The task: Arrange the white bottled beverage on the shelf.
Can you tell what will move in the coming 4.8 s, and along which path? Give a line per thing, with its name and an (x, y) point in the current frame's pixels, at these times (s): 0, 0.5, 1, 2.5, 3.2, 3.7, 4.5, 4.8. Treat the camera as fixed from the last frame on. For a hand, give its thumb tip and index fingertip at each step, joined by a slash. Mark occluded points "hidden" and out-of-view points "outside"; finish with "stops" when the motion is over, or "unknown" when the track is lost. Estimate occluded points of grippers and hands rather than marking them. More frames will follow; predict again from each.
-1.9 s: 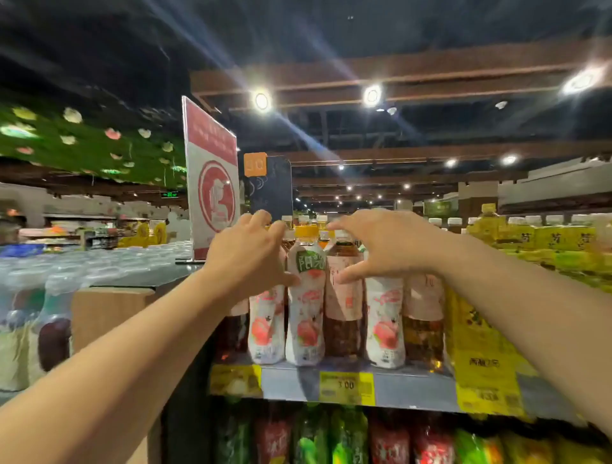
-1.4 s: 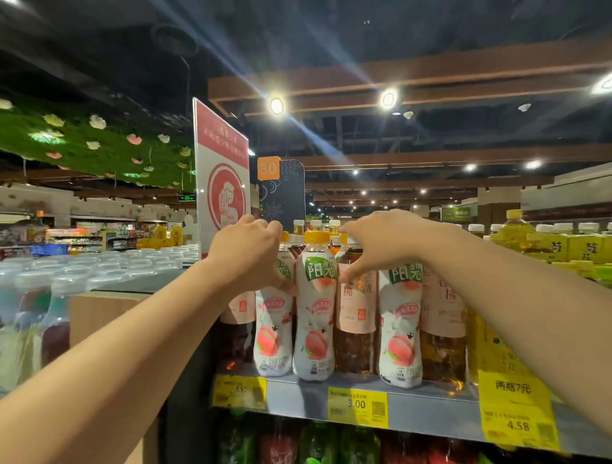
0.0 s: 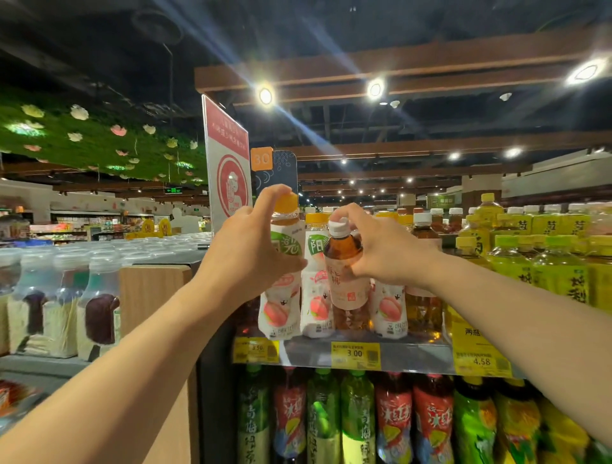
white peach drink bottle with yellow cap: (282, 269) (243, 286) (233, 294) (238, 294) (280, 271) (345, 258) (356, 275) (358, 276)
amber tea bottle with pink label: (348, 279) (319, 258) (272, 265) (296, 268) stops
white peach drink bottle with yellow cap: (317, 277) (317, 277) (317, 277) (317, 276) (354, 253) (404, 264) (412, 275) (409, 281)
left hand: (307, 262)/(289, 191) (273, 272)/(258, 196) (260, 282)/(249, 208) (264, 275)/(249, 207) (302, 252)/(284, 182) (356, 247)/(342, 183) (370, 262)/(352, 207) (365, 257)/(348, 201)
right hand: (344, 273)/(329, 217) (311, 243)/(313, 181) (261, 253)/(267, 201) (304, 249)/(311, 211) (343, 234)/(351, 176) (395, 239)/(396, 178) (401, 250)/(401, 196) (397, 255)/(397, 201)

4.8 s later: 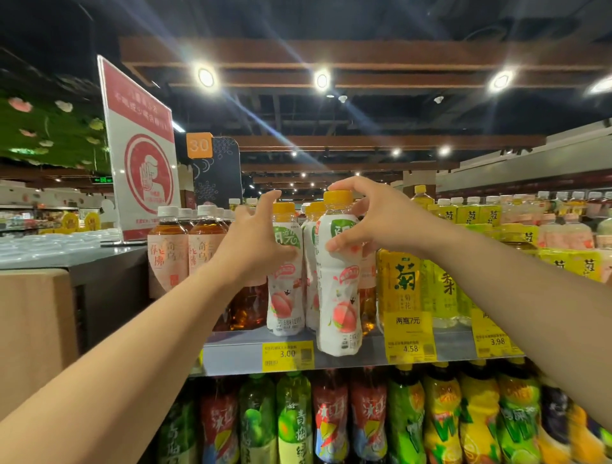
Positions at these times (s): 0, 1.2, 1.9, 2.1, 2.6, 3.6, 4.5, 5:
white peach drink bottle with yellow cap: (338, 274) (298, 286) (279, 288) (273, 287) (230, 279) (178, 293) (196, 290) (308, 284)
amber tea bottle with pink label: (368, 276) (368, 276) (361, 269) (365, 266) (334, 237) (240, 269) (246, 268) (244, 262)
left hand: (296, 250)/(278, 189) (321, 304)/(295, 271) (300, 308)/(276, 274) (295, 308)/(269, 273) (254, 301)/(230, 262) (199, 315)/(181, 272) (218, 312)/(199, 271) (332, 310)/(304, 270)
right hand: (326, 247)/(327, 188) (356, 234)/(352, 193) (351, 255)/(342, 203) (356, 251)/(347, 195) (335, 210)/(321, 153) (221, 255)/(222, 205) (233, 218)/(233, 198) (296, 263)/(297, 185)

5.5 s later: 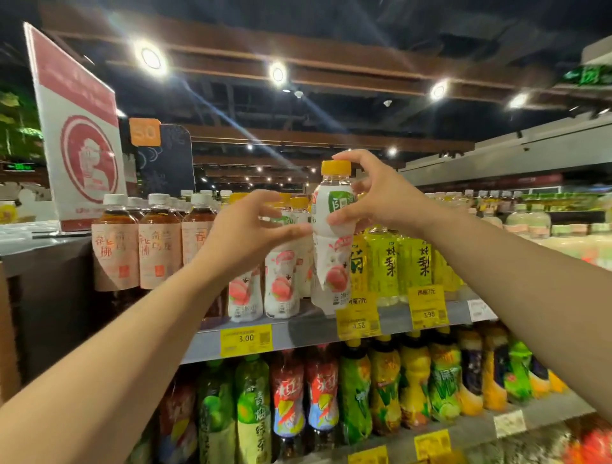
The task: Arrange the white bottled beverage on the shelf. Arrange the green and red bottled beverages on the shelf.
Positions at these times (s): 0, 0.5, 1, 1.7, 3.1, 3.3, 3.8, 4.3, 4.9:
white peach drink bottle with yellow cap: (334, 237) (317, 234) (314, 252) stops
left hand: (316, 230)/(286, 192) (295, 218)/(279, 170) (296, 227)/(281, 183) (287, 243)/(281, 195) outside/(186, 413) (196, 456)/(179, 386) (194, 410)/(172, 364) (198, 407)/(174, 364) (192, 428)/(173, 364)
right hand: (331, 224)/(331, 164) (309, 221)/(313, 171) (308, 232)/(310, 191) (305, 225)/(311, 198) outside/(248, 433) (256, 459)/(252, 394) (253, 402)/(266, 372) (239, 397)/(261, 378) (234, 432)/(241, 378)

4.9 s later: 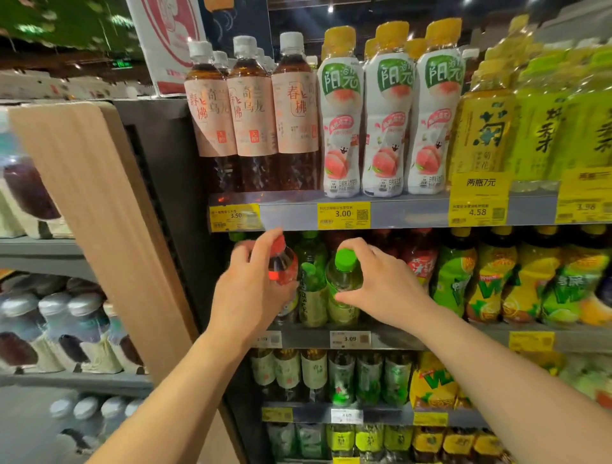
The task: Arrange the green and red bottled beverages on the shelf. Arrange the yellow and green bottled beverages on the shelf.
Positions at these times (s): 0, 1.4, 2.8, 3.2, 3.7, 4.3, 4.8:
red iced tea bottle: (283, 277) (239, 323) (358, 278) (348, 277) (350, 278) (345, 276) (345, 276)
green plum tea bottle: (343, 285) (280, 286) (277, 280) stops
left hand: (295, 284)/(276, 229) (255, 315)/(231, 257) (370, 287)/(362, 233) (365, 268)/(341, 235) (367, 275)/(347, 228) (455, 358)/(432, 326) (531, 357)/(482, 324)
right hand: (332, 293)/(339, 250) (261, 271)/(277, 246) (460, 254)/(453, 239) (466, 268)/(458, 250) (466, 314)/(459, 279) (489, 374)/(482, 335) (553, 364)/(530, 325)

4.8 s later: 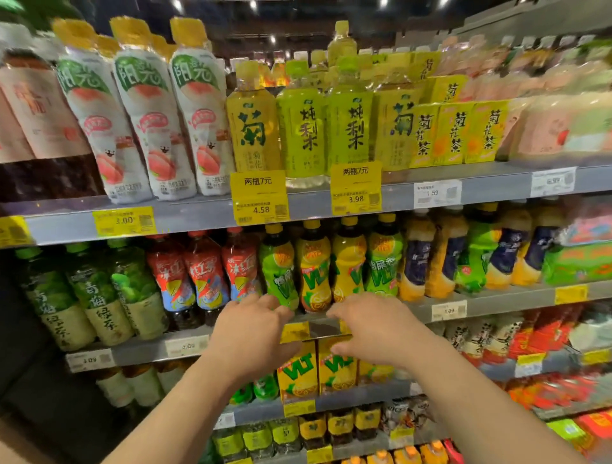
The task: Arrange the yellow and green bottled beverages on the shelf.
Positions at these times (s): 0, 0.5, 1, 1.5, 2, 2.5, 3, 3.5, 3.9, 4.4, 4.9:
green VLT bottle with yellow cap: (278, 269) (278, 269) (278, 269) (278, 269) (278, 269) (289, 275) (288, 280) (280, 280) (292, 282) (288, 279) (307, 283)
green VLT bottle with yellow cap: (383, 258) (383, 258) (383, 258) (383, 258) (383, 258) (386, 261) (393, 269) (396, 261) (401, 258) (405, 257) (423, 265)
left hand: (306, 342)/(288, 315) (334, 319)/(311, 282) (302, 285)/(281, 248) (310, 266)/(286, 228) (319, 258)/(286, 240) (299, 286)/(288, 239) (299, 293)/(285, 242) (294, 284)/(276, 225) (305, 282)/(285, 221) (300, 281)/(280, 220) (318, 285)/(296, 221)
right hand: (329, 346)/(326, 311) (358, 325)/(345, 287) (361, 296)/(349, 247) (388, 272)/(384, 228) (385, 257)/(397, 217) (380, 258)/(399, 227) (389, 284)/(398, 231) (393, 275)/(403, 218) (398, 270)/(412, 213) (400, 266)/(418, 212) (417, 269)/(441, 208)

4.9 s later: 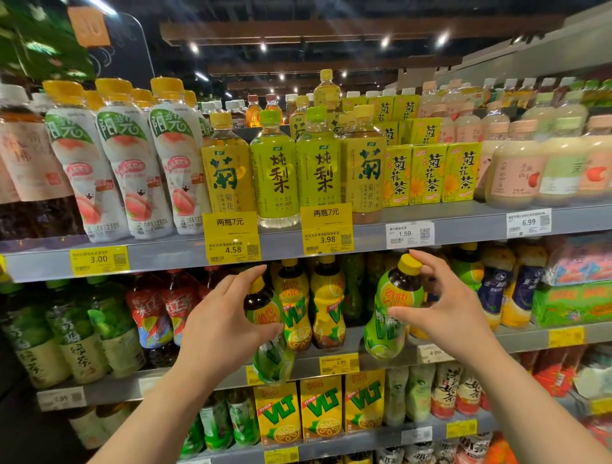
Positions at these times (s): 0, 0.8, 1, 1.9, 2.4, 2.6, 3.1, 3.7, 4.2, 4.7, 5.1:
green VLT bottle with yellow cap: (267, 328) (378, 311) (397, 301) (403, 291) (405, 294) (400, 284) stops
green VLT bottle with yellow cap: (395, 307) (499, 317) (530, 314) (563, 298) (569, 296) (558, 298) (481, 308) (600, 325) (610, 308) (535, 283) (477, 289)
milk tea bottle with navy label and white cap: (406, 281) (406, 281) (406, 281) (406, 281) (406, 281) (406, 281) (406, 281) (408, 298) (416, 299) (397, 304) (360, 312)
left hand: (283, 328)/(263, 262) (378, 313)/(359, 249) (392, 307)/(376, 247) (389, 284)/(377, 263) (384, 284)/(375, 261) (387, 285)/(379, 259) (379, 298)/(370, 273) (418, 276)/(400, 280) (436, 300)/(404, 270) (423, 300)/(386, 255) (383, 304)/(350, 262)
right hand: (386, 312)/(408, 251) (436, 330)/(465, 269) (448, 334)/(475, 273) (456, 333)/(476, 271) (451, 323)/(475, 264) (442, 323)/(460, 259) (409, 329)/(426, 266) (504, 349)/(527, 283) (494, 338)/(513, 274) (437, 313)/(451, 254) (408, 308)/(418, 258)

